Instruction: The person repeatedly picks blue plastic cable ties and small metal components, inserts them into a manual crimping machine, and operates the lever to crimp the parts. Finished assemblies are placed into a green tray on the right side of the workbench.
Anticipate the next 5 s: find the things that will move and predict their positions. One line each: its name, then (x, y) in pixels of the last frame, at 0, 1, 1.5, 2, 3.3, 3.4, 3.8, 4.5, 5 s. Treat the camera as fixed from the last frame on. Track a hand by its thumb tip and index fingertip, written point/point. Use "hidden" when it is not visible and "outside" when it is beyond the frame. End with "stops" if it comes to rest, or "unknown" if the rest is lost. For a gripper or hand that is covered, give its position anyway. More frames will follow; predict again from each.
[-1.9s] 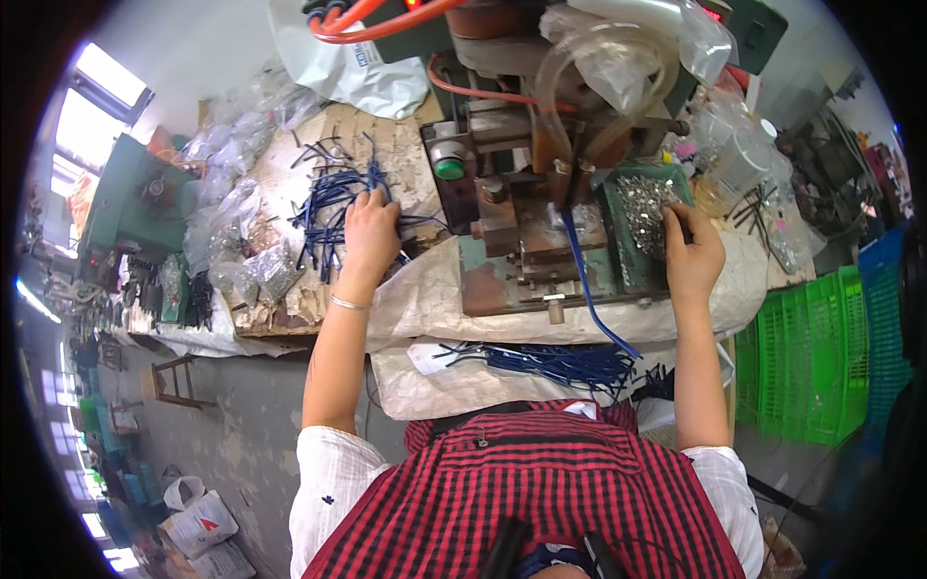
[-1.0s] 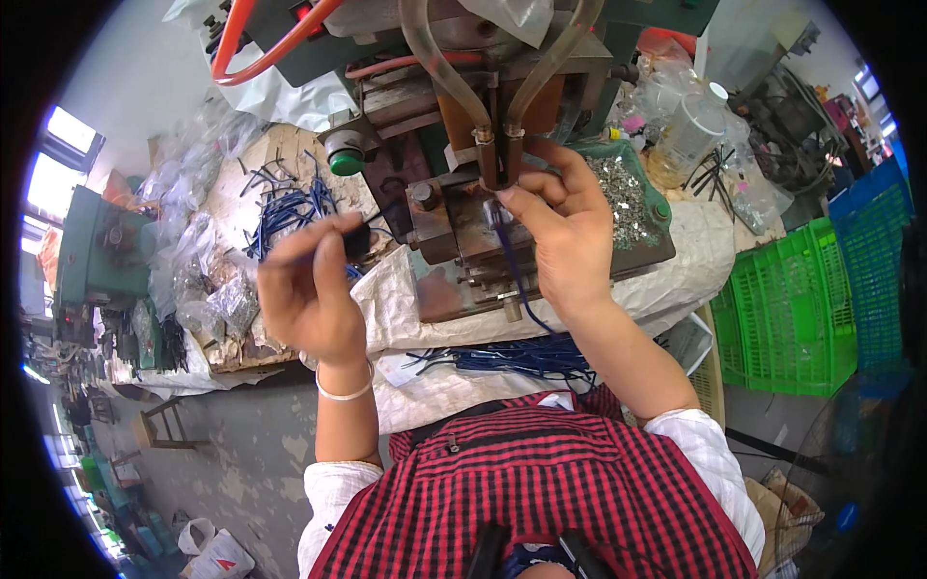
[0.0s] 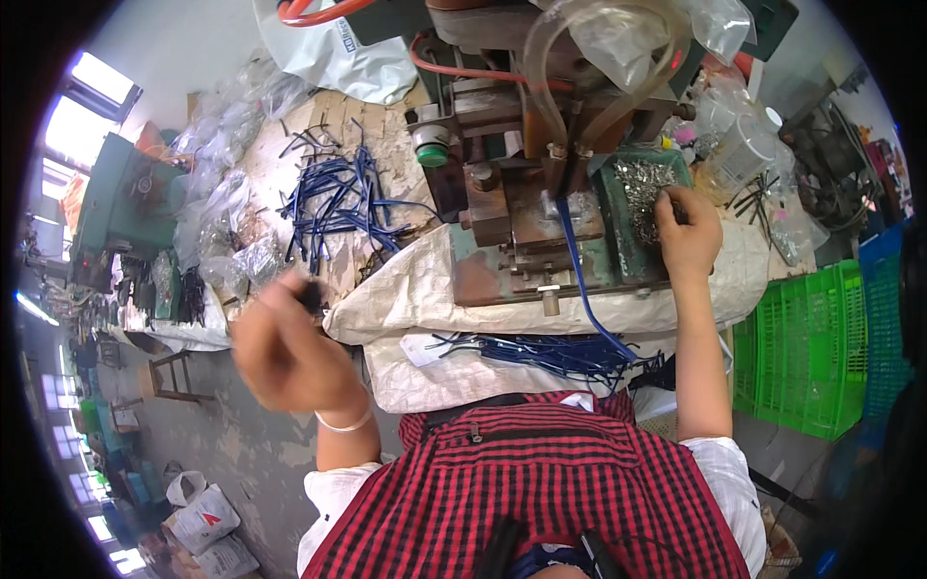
blue plastic strip: hidden (375, 199) (551, 288) (535, 289) (568, 287) (568, 287) hidden hidden hidden
blue plastic strip: hidden hidden hidden hidden hidden (336, 193) (388, 196) (577, 281) (578, 285)
left hand: (321, 277)/(319, 280) (382, 198)/(379, 199) (562, 287)/(565, 280) (550, 287)/(561, 283) (327, 199)/(328, 199) (330, 188)/(343, 186) (391, 170)/(401, 158) (577, 283)/(585, 270) (504, 300)/(511, 286)
right hand: (662, 199)/(667, 194) (571, 191)/(582, 162) (616, 210)/(617, 176) (634, 207)/(635, 195) (649, 201)/(650, 195) (624, 197)/(626, 186) (558, 194)/(572, 167) (662, 211)/(667, 203) (623, 188)/(631, 171)

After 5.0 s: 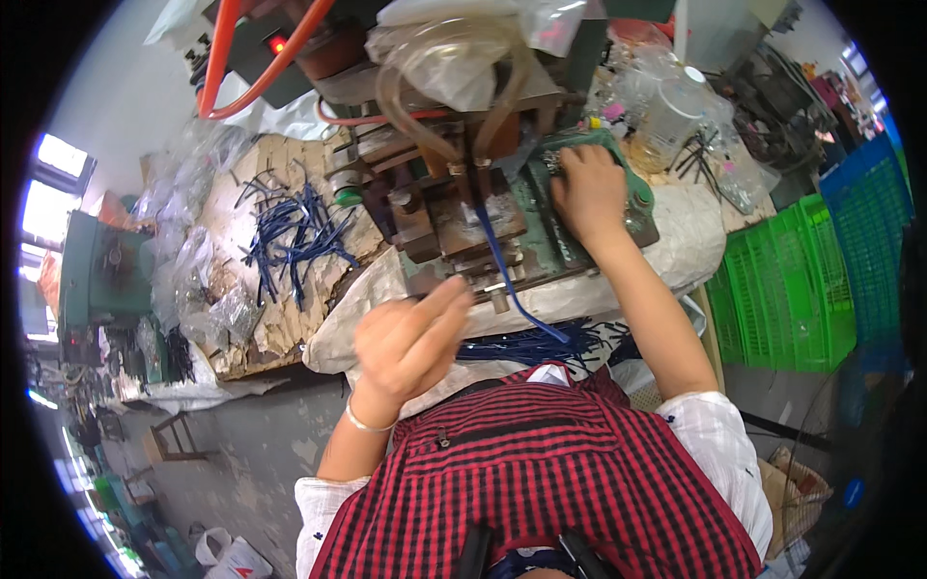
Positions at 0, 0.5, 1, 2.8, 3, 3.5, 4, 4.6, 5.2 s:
blue plastic strip: hidden hidden (271, 224) (522, 279) (522, 279) (522, 279) hidden hidden hidden
blue plastic strip: hidden hidden hidden hidden hidden (299, 265) (322, 189) (510, 278) (511, 280)
left hand: (454, 306)/(456, 293) (310, 253)/(311, 249) (280, 226)/(273, 218) (228, 269)/(229, 262) (285, 256)/(277, 263) (299, 265)/(291, 268) (332, 185)/(313, 193) (521, 281)/(519, 279) (291, 310)/(288, 298)
right hand: (562, 176)/(567, 159) (584, 168)/(587, 164) (543, 185)/(543, 171) (589, 184)/(599, 175) (580, 184)/(589, 173) (589, 184)/(589, 177) (482, 194)/(496, 150) (603, 181)/(609, 175) (618, 185)/(621, 176)

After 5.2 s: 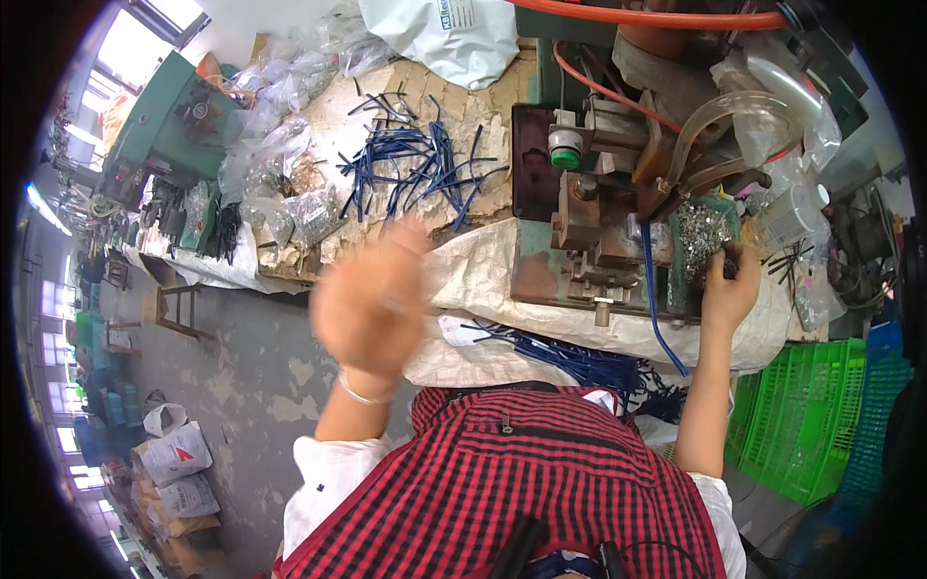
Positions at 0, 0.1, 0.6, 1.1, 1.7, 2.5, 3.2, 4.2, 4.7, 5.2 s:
blue plastic strip: hidden hidden hidden (448, 170) (639, 303) (639, 305) (639, 305) hidden hidden hidden
blue plastic strip: hidden hidden hidden hidden hidden hidden (450, 178) (623, 298) (623, 306) (623, 306)
left hand: (414, 241)/(418, 227) (343, 171)/(339, 164) (352, 192)/(358, 191) (446, 159)/(451, 165) (643, 300)/(646, 295) (453, 180)/(449, 175) (471, 181)/(462, 183) (637, 302)/(646, 302) (449, 146)/(470, 127) (444, 140)/(444, 130)
right hand: (723, 253)/(728, 245) (719, 246)/(723, 234) (723, 279)/(726, 266) (649, 221)/(672, 190) (697, 249)/(707, 237) (702, 223)/(706, 216) (650, 220)/(659, 194) (678, 241)/(684, 234) (701, 225)/(702, 217) (710, 272)/(712, 262)

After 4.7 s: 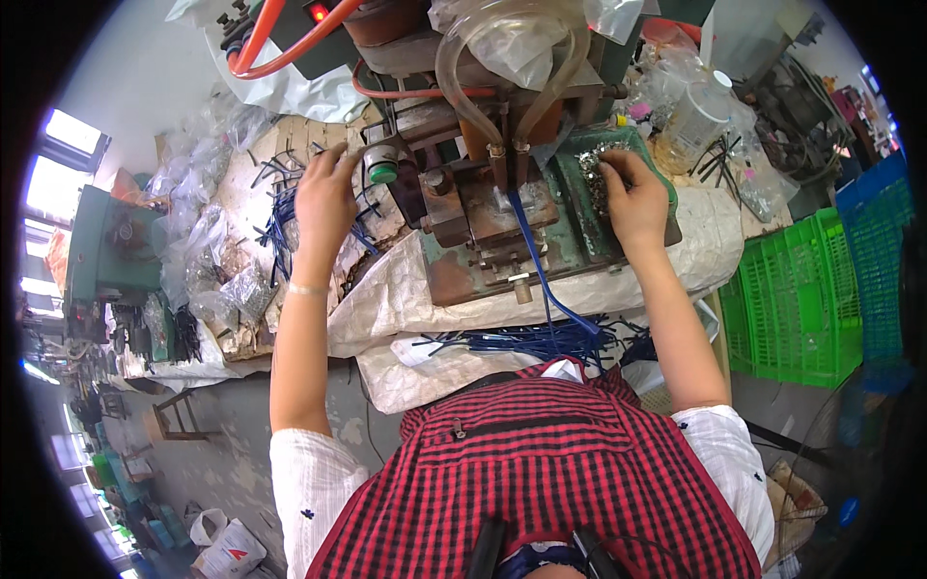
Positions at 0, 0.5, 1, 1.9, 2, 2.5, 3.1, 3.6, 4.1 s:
blue plastic strip: hidden (327, 190) (329, 212) (540, 270) (540, 270) (540, 270) (540, 270) hidden hidden
blue plastic strip: hidden hidden hidden hidden hidden hidden (355, 208) (538, 266) (540, 273)
left hand: (340, 183)/(353, 158) (336, 178)/(332, 169) (342, 203)/(332, 192) (515, 284)/(518, 267) (413, 267)/(406, 254) (340, 212)/(342, 209) (354, 211)/(364, 204) (547, 266)/(544, 258) (525, 286)/(532, 267)
right hand: (605, 166)/(605, 158) (625, 210)/(623, 199) (526, 182)/(541, 141) (627, 176)/(627, 168) (631, 182)/(632, 173) (648, 200)/(650, 190) (533, 182)/(540, 154) (586, 181)/(591, 158) (641, 180)/(647, 176)

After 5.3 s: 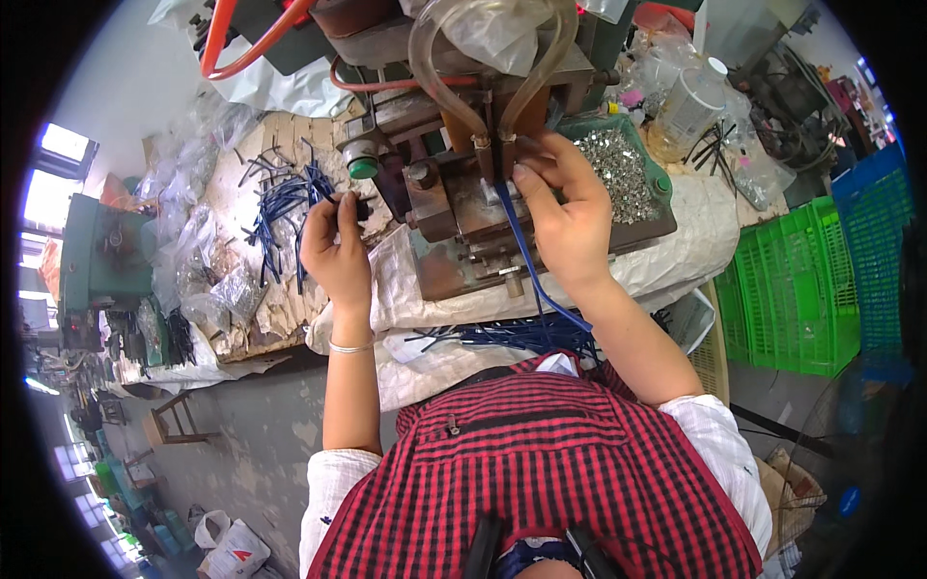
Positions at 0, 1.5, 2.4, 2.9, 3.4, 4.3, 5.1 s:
blue plastic strip: (333, 201) (527, 260) (527, 260) hidden hidden hidden hidden
blue plastic strip: hidden hidden (303, 214) (329, 162) (531, 257) stops
left hand: (344, 201)/(347, 207) (306, 222)/(292, 227) (327, 196)/(326, 187) (340, 156)/(336, 147) (543, 257)/(537, 250) (266, 233)/(268, 219) (339, 204)/(338, 206)
right hand: (518, 173)/(526, 138) (609, 172)/(615, 168) (537, 156)/(534, 139) (506, 174)/(515, 134) (607, 181)/(616, 162) (628, 160)/(623, 151) (521, 175)/(532, 144)

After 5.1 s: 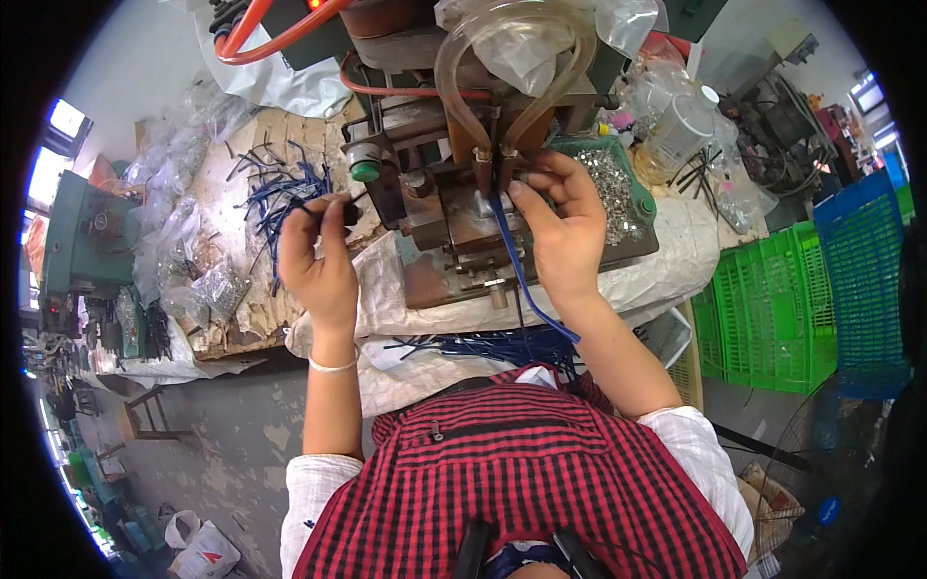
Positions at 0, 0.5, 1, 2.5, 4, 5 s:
blue plastic strip: (316, 210) (523, 276) (517, 273) hidden hidden hidden
blue plastic strip: hidden hidden hidden (316, 171) (526, 278) hidden
left hand: (332, 207)/(331, 209) (516, 282)/(522, 281) (500, 291)/(501, 289) (325, 162)/(310, 162) (309, 248)/(302, 253) (530, 274)/(526, 267)
right hand: (513, 191)/(526, 161) (578, 197)/(582, 174) (577, 181)/(579, 162) (496, 189)/(516, 142) (615, 202)/(612, 191) (582, 191)/(585, 172)

